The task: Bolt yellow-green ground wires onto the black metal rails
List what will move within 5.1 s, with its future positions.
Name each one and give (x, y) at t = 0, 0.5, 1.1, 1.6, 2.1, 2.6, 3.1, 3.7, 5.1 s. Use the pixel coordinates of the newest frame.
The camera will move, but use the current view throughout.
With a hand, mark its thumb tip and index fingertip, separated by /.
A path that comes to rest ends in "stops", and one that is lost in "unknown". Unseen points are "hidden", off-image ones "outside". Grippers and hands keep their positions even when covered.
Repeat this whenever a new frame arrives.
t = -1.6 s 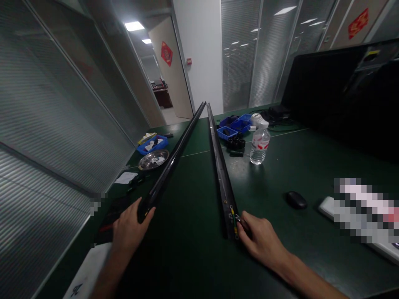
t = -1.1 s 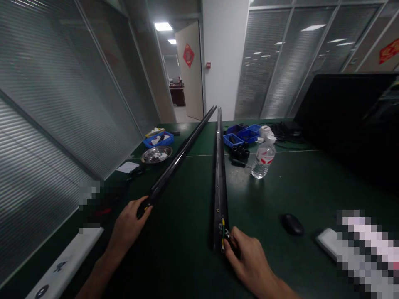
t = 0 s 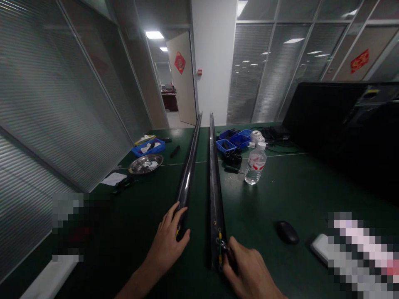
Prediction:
long black metal rail with ground wire: (189, 173) (189, 173) (189, 172) (188, 173) (190, 189) stops
long black metal rail with ground wire: (215, 187) (226, 185) (236, 182) (239, 179) stops
small silver wrench: (224, 248) (251, 246) (274, 242) (271, 248) (267, 256) (214, 219) (203, 221) (203, 220) (204, 227)
left hand: (186, 228)/(187, 209) (187, 222)/(188, 202) (185, 221)/(188, 204) (184, 223)/(189, 204) (193, 256)/(198, 231) (202, 242)/(205, 220) (186, 221)/(195, 223) (189, 231)/(198, 230) (190, 232)/(199, 234)
right hand: (227, 259)/(229, 262) (250, 255)/(254, 261) (273, 253)/(277, 259) (284, 253)/(291, 256) (260, 269)/(258, 285) (220, 212)/(214, 216) (204, 211)/(202, 223) (202, 218)/(199, 229) (199, 226)/(195, 232)

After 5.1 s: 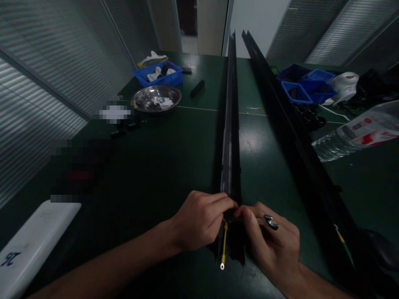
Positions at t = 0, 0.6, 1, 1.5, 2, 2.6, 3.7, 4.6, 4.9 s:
right hand: (245, 213)/(238, 219) (246, 212)/(239, 220) (247, 213)/(241, 222) (247, 216)/(240, 223) (246, 217)/(239, 225) (246, 221)/(238, 233) (245, 217)/(236, 228) (244, 218)/(238, 232) (243, 220)/(236, 231)

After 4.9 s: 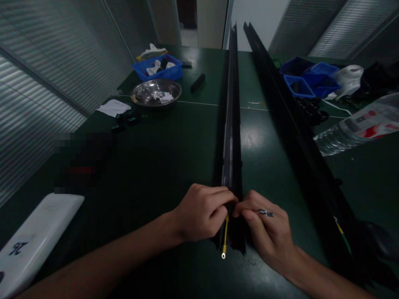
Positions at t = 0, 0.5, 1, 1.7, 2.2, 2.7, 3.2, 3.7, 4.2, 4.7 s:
long black metal rail with ground wire: (232, 141) (235, 139) (236, 140) (243, 135) (241, 133) (236, 138) stops
small silver wrench: (255, 212) (247, 207) (250, 208) (261, 198) (261, 197) (250, 197) (251, 199) stops
left hand: (225, 207)/(234, 211) (230, 212)/(227, 211) (234, 212)/(230, 216) (236, 208)/(244, 212) (233, 205)/(238, 210) (235, 208)/(236, 216) (234, 209)/(239, 215) stops
right hand: (244, 211)/(237, 222) (242, 210)/(237, 212) (256, 206)/(244, 204) (263, 199)/(251, 190) (265, 199)/(252, 189) (258, 196)/(249, 188) (260, 197)/(246, 195) (257, 198)/(248, 192) (260, 198)/(248, 200) (258, 201)/(248, 198)

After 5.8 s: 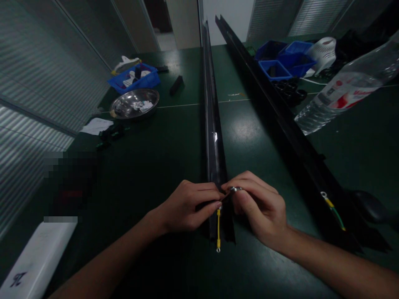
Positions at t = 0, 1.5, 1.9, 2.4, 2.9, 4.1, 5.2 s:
right hand: (236, 195)/(226, 190) (243, 194)/(231, 204) (238, 197)/(226, 194) (241, 196)/(229, 203) (240, 196)/(228, 200) (237, 194)/(225, 192) (235, 194)/(225, 194)

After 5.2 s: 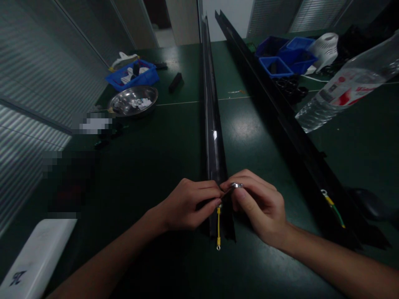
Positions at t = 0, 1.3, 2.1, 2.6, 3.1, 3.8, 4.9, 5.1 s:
small silver wrench: (229, 192) (232, 192) (232, 191) (234, 195) (236, 196) (235, 196) (237, 197) (239, 198)
right hand: (236, 192)/(225, 192) (231, 196)/(224, 194) (231, 195)/(225, 195) (234, 196)/(227, 203) (235, 200)/(228, 206) (235, 198)/(228, 206) (235, 200)/(231, 210) (238, 202)/(234, 213)

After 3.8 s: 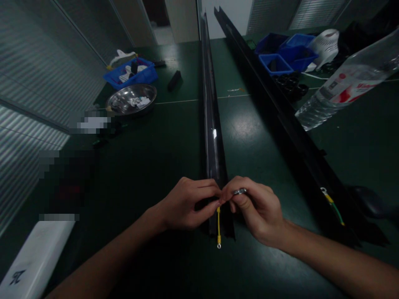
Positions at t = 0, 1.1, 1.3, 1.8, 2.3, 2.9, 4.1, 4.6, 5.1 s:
small silver wrench: (234, 194) (236, 196) (238, 197) (233, 194) (239, 199) (234, 199) (233, 193) (234, 190) (225, 187)
right hand: (234, 197)/(227, 204) (234, 199)/(230, 208) (237, 200)/(233, 211) (232, 198)/(225, 203) (238, 203)/(233, 214) (232, 201)/(223, 210) (235, 198)/(225, 206) (241, 195)/(233, 186) (228, 192)/(235, 179)

